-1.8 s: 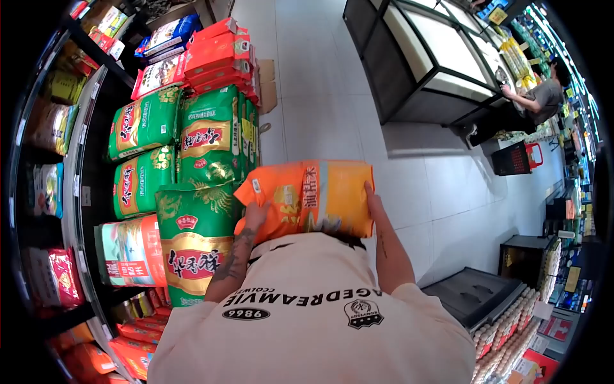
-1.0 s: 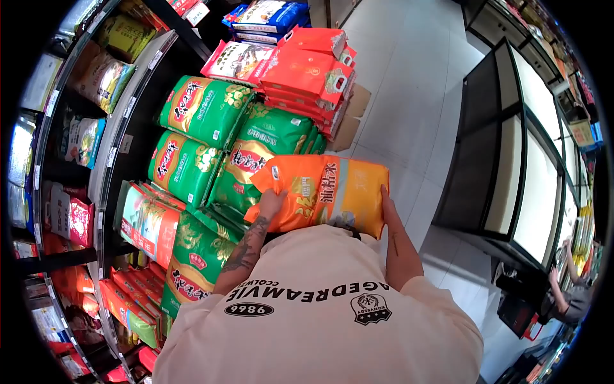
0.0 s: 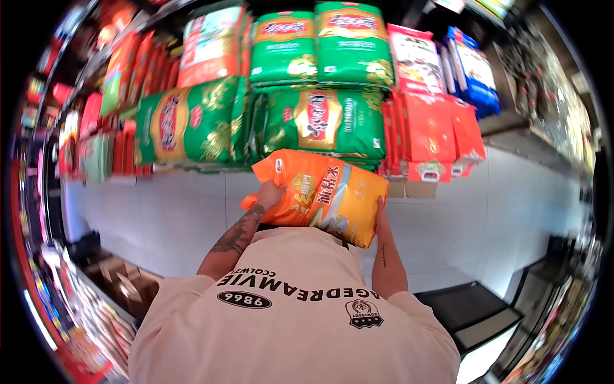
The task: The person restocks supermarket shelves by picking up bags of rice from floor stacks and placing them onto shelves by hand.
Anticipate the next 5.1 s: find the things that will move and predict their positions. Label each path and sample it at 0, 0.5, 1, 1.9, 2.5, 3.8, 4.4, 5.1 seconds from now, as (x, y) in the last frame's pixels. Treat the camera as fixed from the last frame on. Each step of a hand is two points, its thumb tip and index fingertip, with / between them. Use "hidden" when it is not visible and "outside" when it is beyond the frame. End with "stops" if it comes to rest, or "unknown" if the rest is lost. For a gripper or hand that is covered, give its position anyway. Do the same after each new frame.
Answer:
orange rice bag: (321, 195) (244, 211) (178, 230) (124, 207) (99, 156) (105, 160) (102, 165) (108, 153)
left hand: (286, 185)/(275, 188) (213, 222)/(212, 228) (170, 253)/(175, 259) (114, 226)/(118, 233) (84, 165)/(85, 172) (95, 166)/(97, 169) (96, 179)/(98, 184) (97, 163)/(98, 168)
right hand: (380, 198)/(369, 202) (289, 182)/(293, 189) (177, 186)/(194, 189) (130, 169)/(141, 173) (118, 135)/(123, 137) (114, 145)/(122, 150) (107, 143)/(112, 147) (116, 138)/(126, 145)

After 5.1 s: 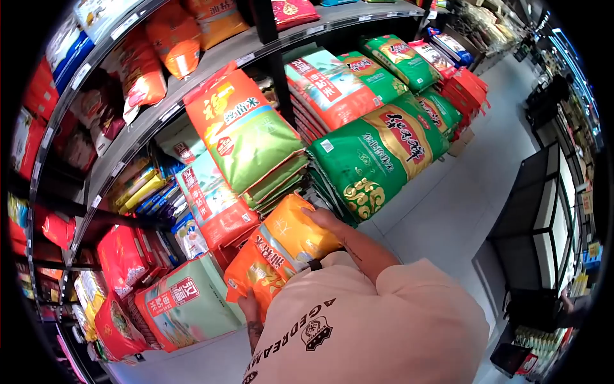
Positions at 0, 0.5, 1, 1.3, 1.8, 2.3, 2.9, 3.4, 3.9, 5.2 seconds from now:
orange rice bag: (278, 253) (309, 240) (304, 262) (300, 270) (252, 242) (194, 51) (207, 28) (212, 32) (204, 28) hidden
left hand: (250, 288)/(253, 297) (274, 270)/(272, 275) (277, 288)/(275, 296) (275, 299)/(277, 307) (195, 258)/(199, 272) (159, 13)/(146, 24) (205, 24)/(203, 11) (206, 0)/outside (224, 216)/(214, 203) outside
right hand: (303, 210)/(314, 217) (340, 204)/(349, 215) (333, 217)/(345, 227) (325, 224)/(339, 231) (314, 202)/(311, 210) (274, 81)/(267, 83) (212, 50)/(221, 33) (214, 48)/(222, 33) (215, 50)/(220, 33) (135, 363)/(133, 360)

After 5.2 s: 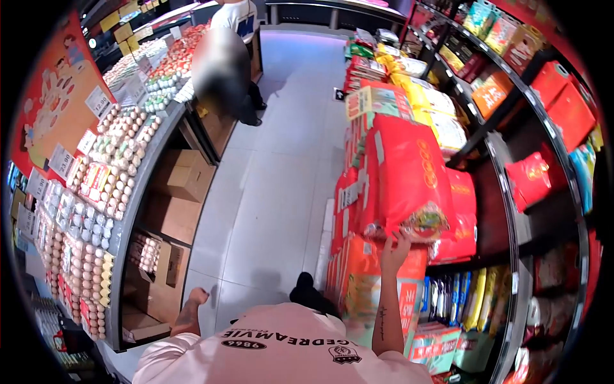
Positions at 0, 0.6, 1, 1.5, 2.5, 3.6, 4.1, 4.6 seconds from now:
left hand: (208, 294)/(206, 295) (248, 230)/(246, 236) (271, 121)/(269, 124) (268, 132)/(264, 138) (292, 53)/(291, 55) (310, 40)/(309, 42) (309, 27)/(308, 28) (321, 27)/(319, 28)
right hand: (391, 238)/(395, 233) (384, 141)/(388, 143) (387, 129)/(390, 134) (342, 64)/(342, 65) (370, 90)/(369, 92) (337, 29)/(338, 30) (356, 44)/(356, 45) (355, 21)/(356, 23)

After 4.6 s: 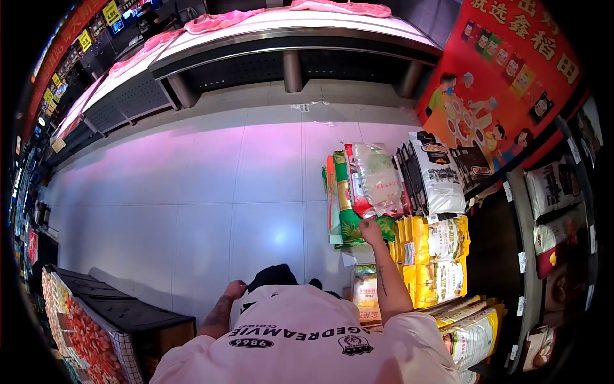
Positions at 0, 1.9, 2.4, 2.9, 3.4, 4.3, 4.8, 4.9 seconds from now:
clear plastic rice bag with green print: (377, 177) (380, 174) (366, 201) (362, 197) (343, 205) (319, 358) outside outside
left hand: (247, 286)/(245, 288) (373, 150)/(367, 148) (355, 180)/(342, 184) (349, 172)/(341, 173) (333, 180)/(324, 180) (342, 351)/(346, 342) outside outside
right hand: (360, 223)/(362, 222) (398, 200)/(395, 199) (391, 219)/(389, 221) (374, 225)/(374, 228) (348, 234)/(343, 239) (284, 360)/(279, 355) outside outside

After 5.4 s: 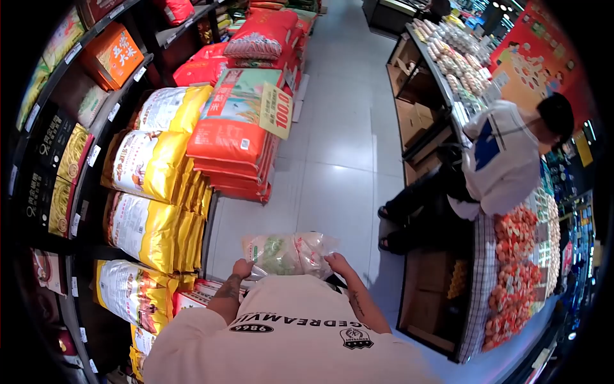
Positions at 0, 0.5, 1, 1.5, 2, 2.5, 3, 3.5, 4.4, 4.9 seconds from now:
clear plastic rice bag with green print: (290, 256) (309, 175) (322, 113) (316, 82) (333, 60) (330, 40) (335, 29) (343, 24) (333, 9) outside
left hand: (254, 263)/(247, 266) (283, 171)/(275, 177) (298, 107)/(291, 111) (297, 83)/(290, 88) (318, 55)/(312, 59) (314, 37)/(309, 41) (322, 28)/(317, 30) (334, 19)/(329, 21) (322, 9)/(319, 11) outside/(330, 2)
right hand: (325, 256)/(328, 260) (341, 180)/(344, 187) (352, 122)/(353, 127) (340, 83)/(343, 87) (352, 66)/(355, 69) (350, 42)/(350, 45) (350, 29)/(351, 32) (358, 30)/(359, 32) (345, 8)/(346, 11) outside

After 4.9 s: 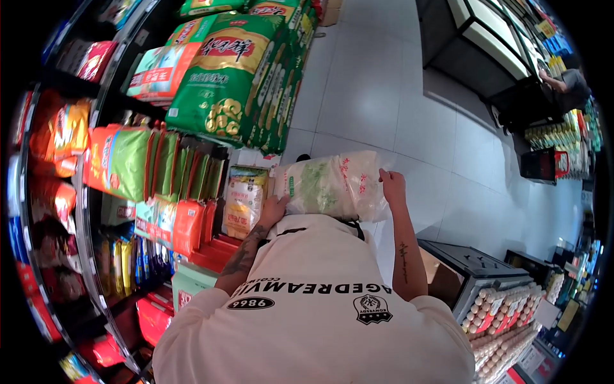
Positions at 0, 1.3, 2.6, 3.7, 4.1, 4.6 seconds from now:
clear plastic rice bag with green print: (328, 187) (294, 208) (287, 375) outside outside outside
left hand: (287, 195)/(281, 204) (293, 249)/(302, 253) (319, 379)/(323, 372) outside outside outside
right hand: (381, 171)/(382, 182) (293, 163)/(299, 158) (253, 368)/(252, 364) outside outside outside

